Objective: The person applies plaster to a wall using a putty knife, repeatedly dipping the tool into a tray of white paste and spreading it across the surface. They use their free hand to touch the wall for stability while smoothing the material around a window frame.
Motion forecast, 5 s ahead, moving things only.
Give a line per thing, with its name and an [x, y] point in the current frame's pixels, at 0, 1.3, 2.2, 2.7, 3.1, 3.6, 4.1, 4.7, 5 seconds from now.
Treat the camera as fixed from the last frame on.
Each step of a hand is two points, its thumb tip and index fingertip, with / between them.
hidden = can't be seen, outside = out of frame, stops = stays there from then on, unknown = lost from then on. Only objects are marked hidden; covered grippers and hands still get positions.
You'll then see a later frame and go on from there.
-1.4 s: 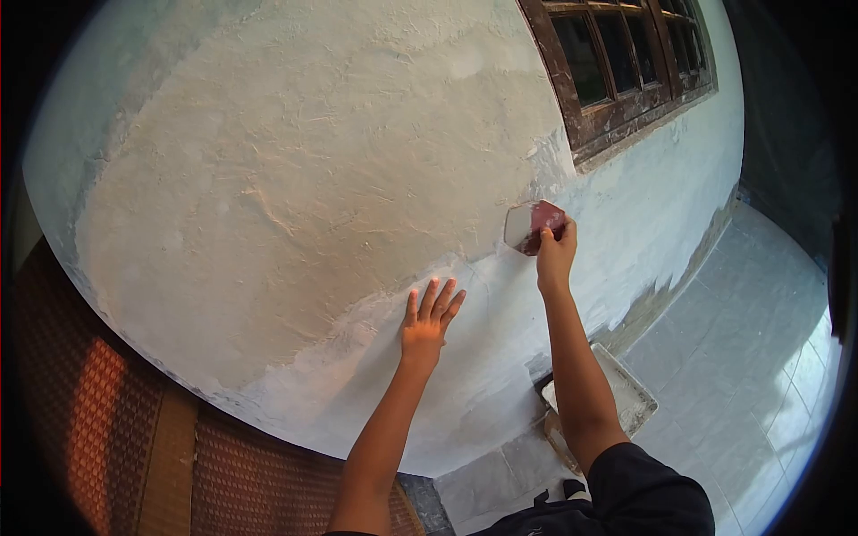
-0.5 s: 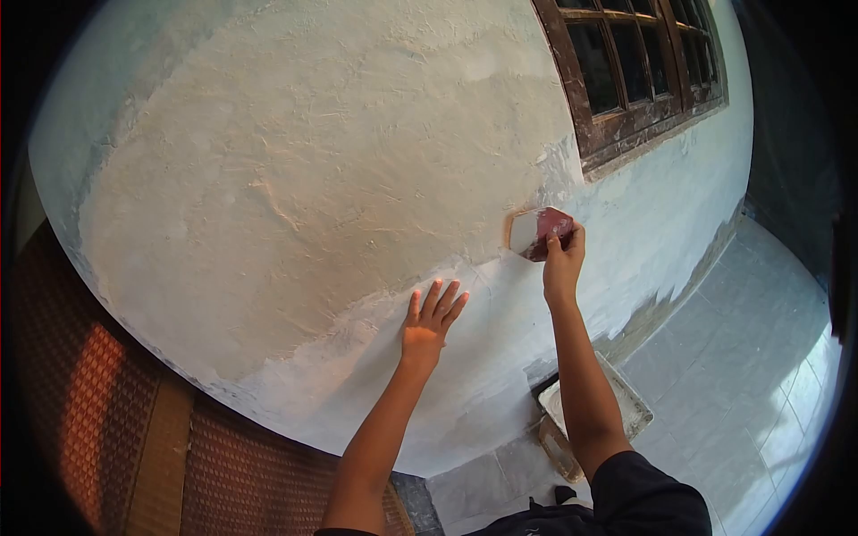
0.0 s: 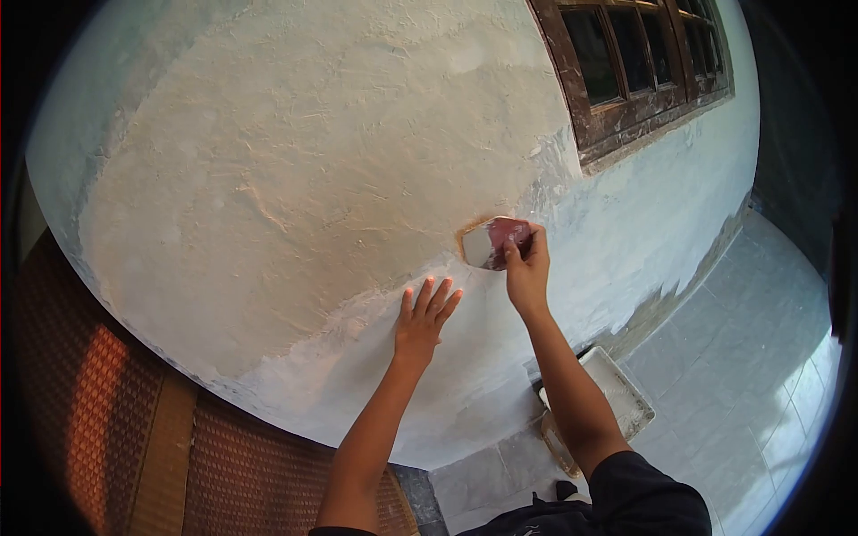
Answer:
red plastic putty scraper: [496, 243] [542, 226] [553, 258] [590, 355] [609, 367] [612, 377] stops
right hand: [508, 244]/[515, 227] [553, 224]/[560, 211] [565, 257]/[569, 249] [598, 351]/[595, 345] [613, 365]/[607, 365] [617, 375]/[611, 374] stops

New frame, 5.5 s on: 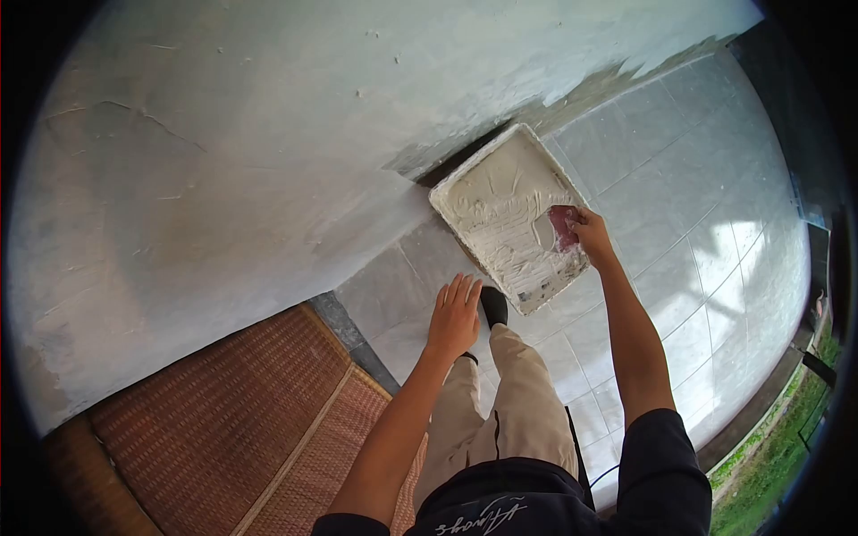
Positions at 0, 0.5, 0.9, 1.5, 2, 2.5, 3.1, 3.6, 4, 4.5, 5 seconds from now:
red plastic putty scraper: [558, 228] [487, 169] [328, 9] hidden hidden [61, 223] hidden hidden hidden hidden hidden
left hand: [473, 313]/[478, 280] [376, 268]/[378, 223] [183, 236]/[150, 169] [88, 237]/[48, 196] [93, 273]/[61, 252] [101, 279]/[84, 284] [95, 272]/[75, 255] [90, 268]/[74, 253] [88, 271]/[72, 259] [89, 263]/[72, 253] [94, 257]/[75, 253]
right hand: [567, 221]/[563, 212] [505, 173]/[496, 142] [360, 31]/outside unknown

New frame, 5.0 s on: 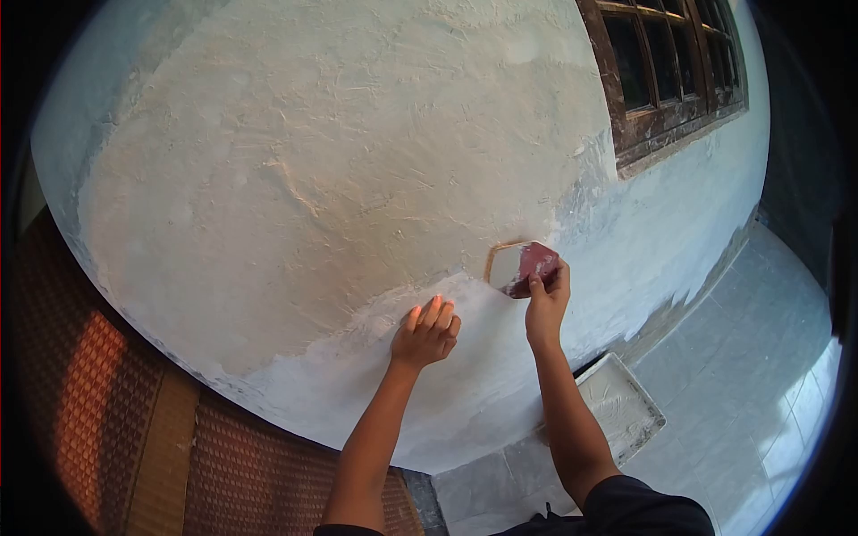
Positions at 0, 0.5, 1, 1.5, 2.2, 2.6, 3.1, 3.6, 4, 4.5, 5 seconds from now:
red plastic putty scraper: [523, 268] [530, 261] [543, 271] [526, 268] [516, 272] [492, 264] [518, 272] [525, 280] [505, 276] [524, 268] [547, 274]
right hand: [533, 276]/[543, 256] [541, 267]/[551, 250] [547, 276]/[559, 259] [533, 277]/[546, 263] [523, 277]/[536, 259] [504, 273]/[516, 252] [529, 281]/[541, 265] [534, 285]/[547, 269] [516, 282]/[532, 263] [532, 273]/[546, 259] [550, 280]/[563, 268]

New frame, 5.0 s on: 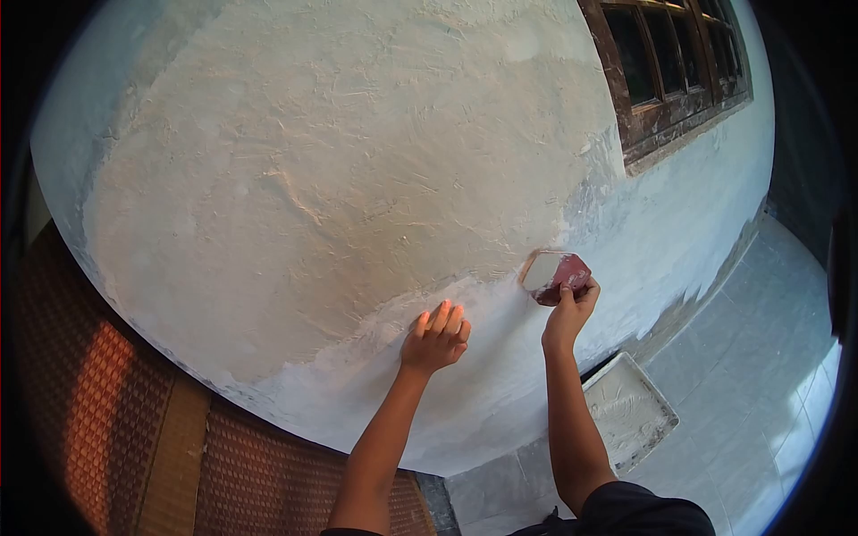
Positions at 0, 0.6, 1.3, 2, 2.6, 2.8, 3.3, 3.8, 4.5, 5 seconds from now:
red plastic putty scraper: [556, 276] [525, 272] [515, 255] [560, 249] [516, 244] [576, 245] [578, 259] [529, 267] [550, 268] [533, 269]
left hand: [460, 329]/[460, 321] [460, 331]/[460, 322] [460, 331]/[460, 323] [461, 331]/[459, 321] [462, 332]/[460, 322] [461, 331]/[460, 322] [459, 330]/[460, 322] [464, 334]/[468, 327] [465, 347]/[481, 318] [474, 357]/[478, 315]
right hand: [560, 281]/[572, 269] [535, 279]/[547, 263] [530, 261]/[543, 240] [566, 251]/[578, 234] [533, 246]/[543, 222] [588, 249]/[601, 234] [585, 264]/[598, 251] [543, 272]/[556, 251] [559, 274]/[570, 254] [543, 273]/[552, 254]

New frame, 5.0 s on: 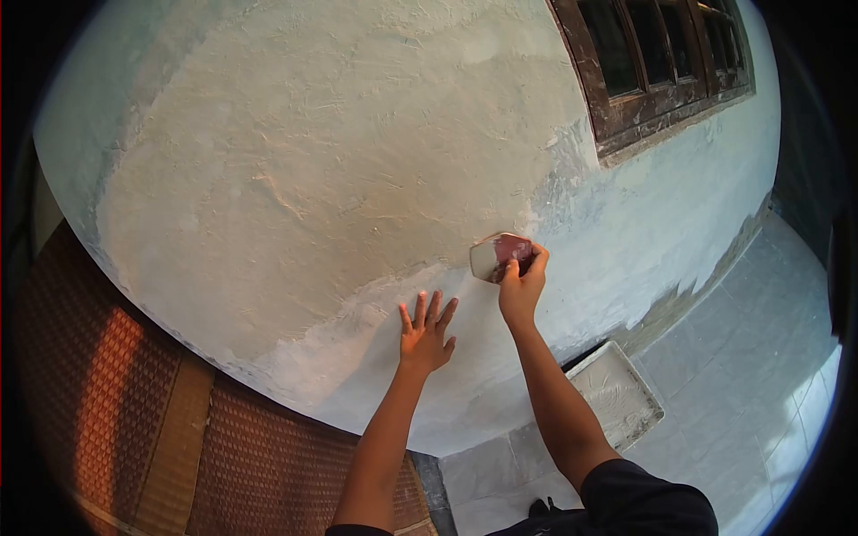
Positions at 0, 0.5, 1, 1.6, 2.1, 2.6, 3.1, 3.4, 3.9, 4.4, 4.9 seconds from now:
red plastic putty scraper: [501, 257] [531, 257] [552, 289] [611, 356] [622, 370] [614, 375] [611, 376] [609, 377] [610, 376] [614, 390] [611, 382]
left hand: [452, 339]/[453, 299] [450, 343]/[452, 299] [474, 354]/[484, 323] [570, 417]/[579, 387] [596, 443]/[598, 417] [601, 444]/[600, 421] [603, 441]/[602, 420] [603, 442]/[602, 422] [603, 443]/[601, 425] [600, 447]/[598, 428] [584, 420]/[583, 399]
right hand: [510, 262]/[520, 244] [541, 261]/[553, 250] [563, 291]/[572, 283] [619, 352]/[620, 345] [630, 368]/[625, 364] [619, 372]/[611, 372] [617, 371]/[608, 372] [615, 371]/[605, 370] [614, 369]/[604, 369] [617, 382]/[610, 382] [618, 378]/[611, 373]

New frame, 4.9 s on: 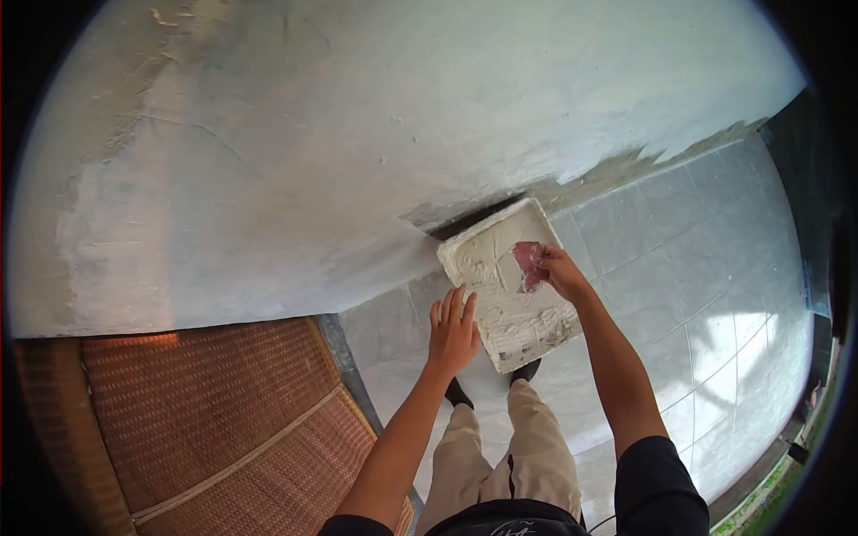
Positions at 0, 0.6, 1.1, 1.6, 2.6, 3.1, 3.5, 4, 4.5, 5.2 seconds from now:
red plastic putty scraper: [523, 267] [425, 91] hidden hidden hidden hidden hidden hidden hidden hidden
left hand: [473, 326]/[473, 294] [329, 225]/[294, 168] [266, 186]/[246, 81] [366, 61]/outside [367, 37]/outside [367, 32]/outside [359, 29]/outside [366, 31]/outside [369, 31]/outside [374, 32]/outside
right hand: [535, 263]/[526, 252] [460, 105]/[437, 56] unknown

